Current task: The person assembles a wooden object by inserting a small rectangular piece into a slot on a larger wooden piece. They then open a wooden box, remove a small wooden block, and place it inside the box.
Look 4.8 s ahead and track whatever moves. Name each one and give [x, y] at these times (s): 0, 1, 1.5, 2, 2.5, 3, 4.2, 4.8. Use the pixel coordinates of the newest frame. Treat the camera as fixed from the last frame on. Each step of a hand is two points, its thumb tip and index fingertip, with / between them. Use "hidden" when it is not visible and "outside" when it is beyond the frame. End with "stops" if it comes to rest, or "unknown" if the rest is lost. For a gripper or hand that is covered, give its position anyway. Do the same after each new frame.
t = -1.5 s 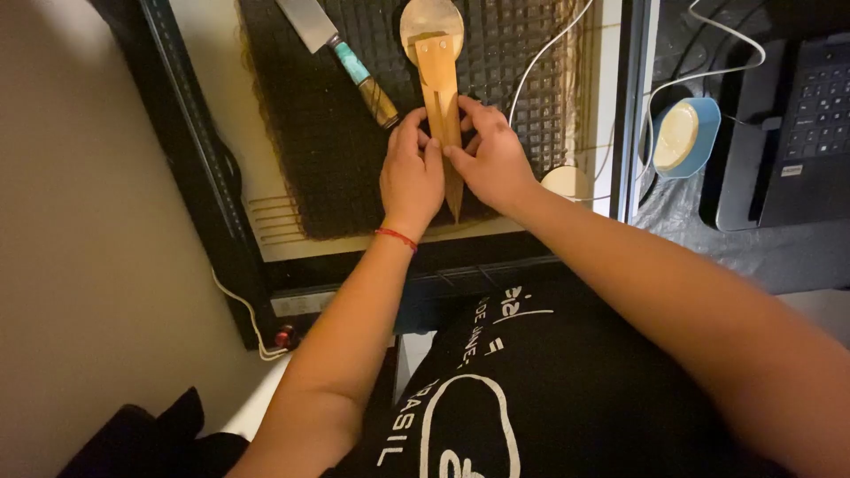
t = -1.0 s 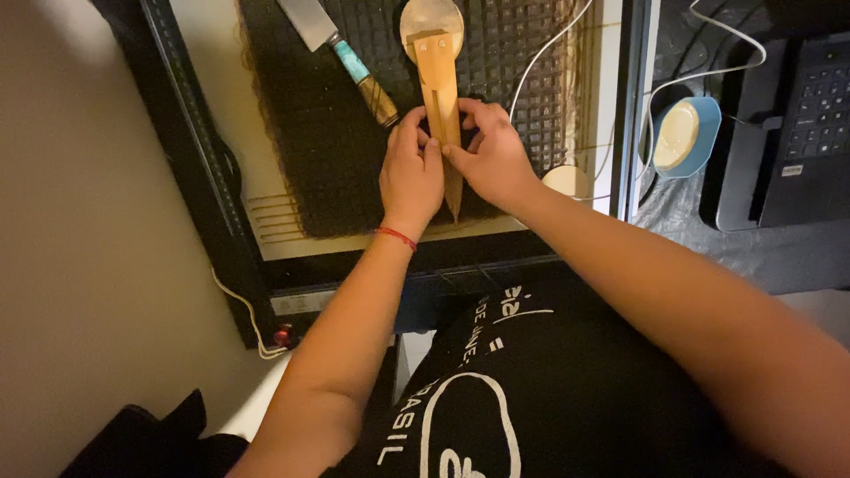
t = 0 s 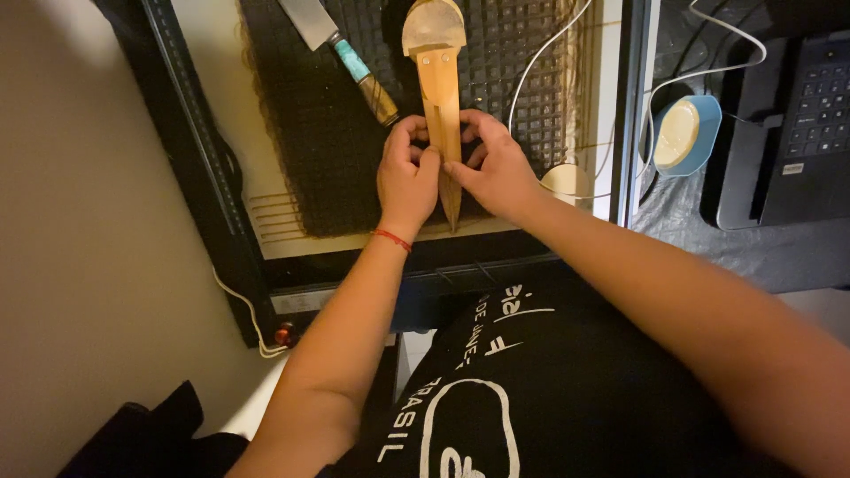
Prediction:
tan leather knife sheath: [442, 109] [442, 109] [446, 125] [455, 133] [453, 159] [448, 160] [445, 170] [446, 156]
left hand: [430, 148]/[425, 123] [428, 146]/[424, 119] [431, 150]/[431, 126] [445, 181]/[443, 149] [445, 212]/[441, 185] [439, 209]/[438, 189] [451, 211]/[450, 186] [459, 205]/[445, 173]
right hand: [445, 166]/[457, 114] [455, 160]/[459, 111] [454, 160]/[455, 114] [463, 176]/[464, 143] [466, 204]/[463, 181] [463, 205]/[459, 180] [642, 265]/[643, 251] [619, 257]/[619, 240]

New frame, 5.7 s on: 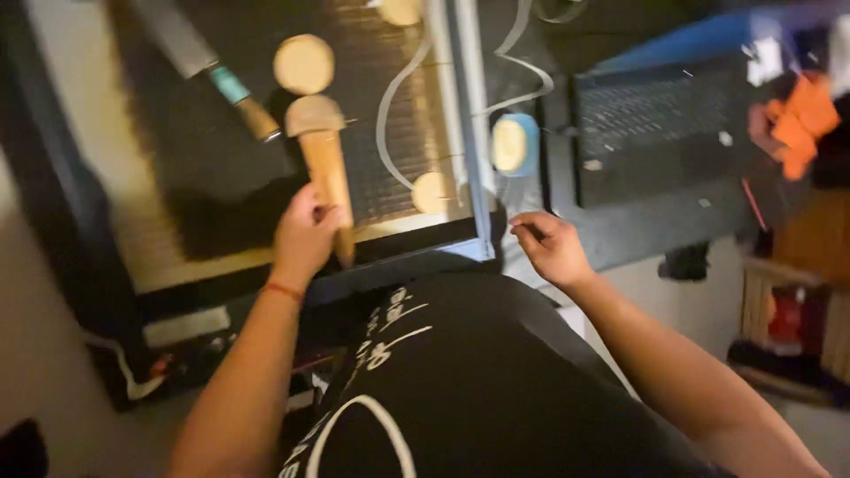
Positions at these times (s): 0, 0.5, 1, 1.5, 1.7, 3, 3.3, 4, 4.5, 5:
wooden box with hinged lid: hidden outside outside outside outside [639, 319] [552, 349] [564, 352] [608, 332] [595, 321]
left hand: [345, 209]/[324, 185] [346, 212]/[319, 188] [489, 91]/[455, 41] outside outside [700, 290]/[672, 255] [528, 310]/[526, 331] [551, 304]/[551, 328] [586, 306]/[595, 309] [565, 299]/[581, 286]
right hand: [517, 227]/[513, 221] [560, 277]/[556, 266] [609, 252]/[603, 246] [718, 248]/[711, 245] [704, 225]/[697, 218] [665, 317]/[581, 298] [623, 364]/[631, 328] [578, 377]/[599, 350] [640, 355]/[630, 339] [670, 283]/[680, 284]

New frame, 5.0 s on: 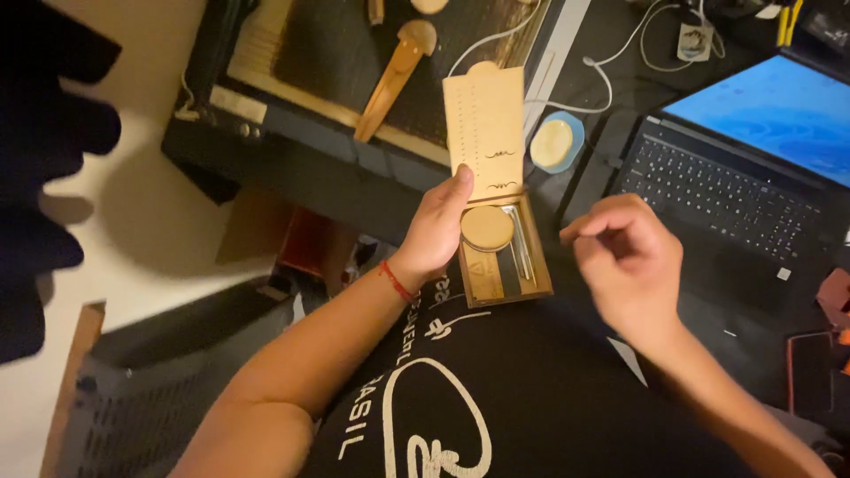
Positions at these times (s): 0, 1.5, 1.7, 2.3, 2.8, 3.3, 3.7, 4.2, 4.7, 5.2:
tan leather knife sheath: [396, 77] [404, 83] [404, 80] [399, 84] [392, 94] [400, 75] stops
wooden box with hinged lid: [499, 242] outside outside outside outside outside outside outside hidden hidden
small dark rectangular block: [478, 263] [478, 263] [478, 263] [478, 263] [478, 263] [478, 263] [478, 263] [478, 263] [478, 263] [444, 93]
left hand: [469, 158]/[499, 185] [406, 97]/[386, 92] [405, 95]/[385, 91] [405, 93]/[384, 90] [402, 93]/[387, 87] [403, 90]/[380, 86] [402, 88]/[383, 90] [403, 92]/[382, 89] stops
right hand: [583, 237]/[587, 232] [496, 16]/[518, 8] [477, 48]/[475, 27] [411, 65]/[403, 49] [400, 87]/[397, 70] [426, 54]/[421, 39] [404, 73]/[404, 52] [432, 75]/[447, 50] [409, 78]/[413, 59] [421, 74]/[422, 61]

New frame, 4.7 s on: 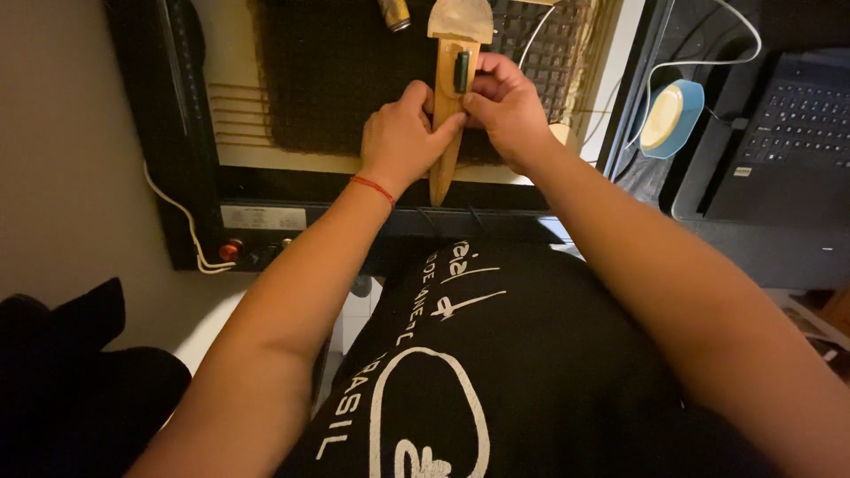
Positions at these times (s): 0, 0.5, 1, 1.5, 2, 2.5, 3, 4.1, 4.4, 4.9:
small dark rectangular block: [461, 72] [482, 71] [471, 67] [462, 65] [465, 76] [461, 74] [460, 72] hidden hidden [451, 75]
left hand: [461, 118]/[426, 116] [459, 121]/[425, 115] [462, 118]/[426, 115] [459, 114]/[429, 112] [453, 115]/[427, 113] [452, 116]/[428, 112] [448, 117]/[428, 112] [462, 115]/[430, 122] [421, 90]/[428, 62] [456, 92]/[467, 55]
right hand: [463, 97]/[463, 70] [477, 86]/[475, 67] [460, 75]/[475, 67] [440, 75]/[469, 57] [459, 98]/[465, 54] [463, 99]/[459, 55] [458, 110]/[471, 30] [465, 92]/[466, 72] [465, 95]/[467, 77] [458, 100]/[462, 75]

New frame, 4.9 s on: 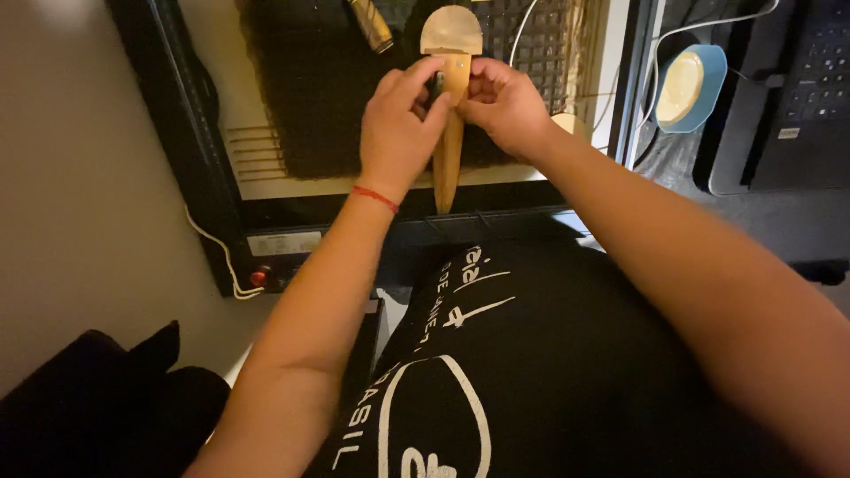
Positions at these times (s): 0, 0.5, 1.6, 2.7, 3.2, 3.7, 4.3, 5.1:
small dark rectangular block: [436, 85] [443, 84] [452, 85] [459, 92] [444, 96] [445, 94] [463, 96] [455, 98]
left hand: [444, 100]/[448, 63] [465, 97]/[453, 63] [444, 91]/[460, 60] [442, 87]/[461, 77] [440, 111]/[450, 82] [456, 120]/[458, 78] [456, 121]/[477, 70] [456, 121]/[469, 76]
right hand: [453, 106]/[453, 81] [458, 107]/[451, 82] [459, 108]/[454, 84] [451, 106]/[454, 83] [460, 107]/[458, 83] [456, 108]/[455, 84] [471, 110]/[454, 84] [459, 108]/[459, 79]

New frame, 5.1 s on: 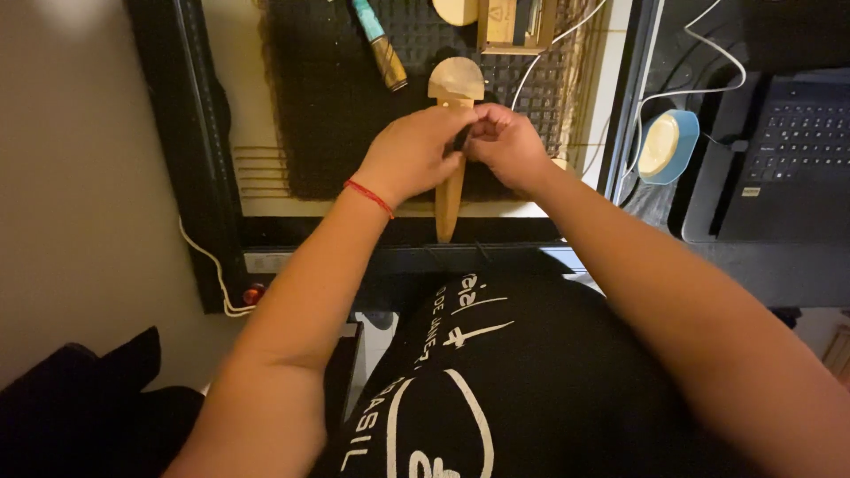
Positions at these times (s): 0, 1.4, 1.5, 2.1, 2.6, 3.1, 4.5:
left hand: [461, 158]/[477, 119] [456, 151]/[467, 104] [459, 156]/[466, 103] [461, 156]/[464, 98] [462, 152]/[463, 98] [423, 125]/[430, 138] [439, 139]/[446, 144]

